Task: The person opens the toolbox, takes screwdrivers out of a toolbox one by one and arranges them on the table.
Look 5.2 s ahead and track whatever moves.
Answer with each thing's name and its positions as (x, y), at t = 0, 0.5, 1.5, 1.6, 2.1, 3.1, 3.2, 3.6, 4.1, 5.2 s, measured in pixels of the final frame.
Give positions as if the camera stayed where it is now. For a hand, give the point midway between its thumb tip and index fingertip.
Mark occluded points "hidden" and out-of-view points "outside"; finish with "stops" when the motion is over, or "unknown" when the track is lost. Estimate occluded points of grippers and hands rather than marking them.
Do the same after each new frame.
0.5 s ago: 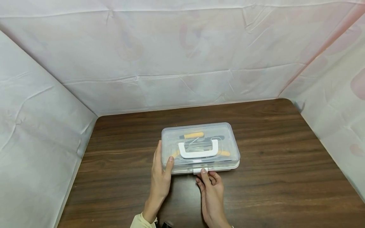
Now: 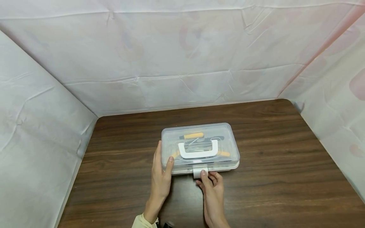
left hand: (164, 150) (162, 157) (184, 183) (187, 183) (198, 180) (201, 173) (201, 172) (202, 172) (200, 172) (201, 178)
right hand: (206, 172) (229, 174) (233, 154) (232, 154) (227, 157) stops

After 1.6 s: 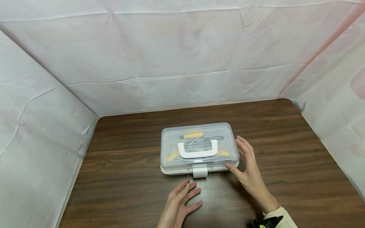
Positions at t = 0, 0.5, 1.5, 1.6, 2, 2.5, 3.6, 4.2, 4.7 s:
left hand: (186, 183) (198, 179) (201, 172) (201, 172) (202, 172) (200, 171) (201, 178) (200, 184) (194, 183)

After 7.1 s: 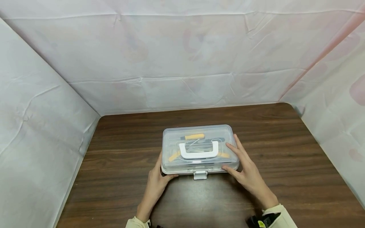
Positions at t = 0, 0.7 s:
clear-lidded plastic toolbox with white handle: (200, 149) (198, 159)
right hand: (226, 158) (223, 175)

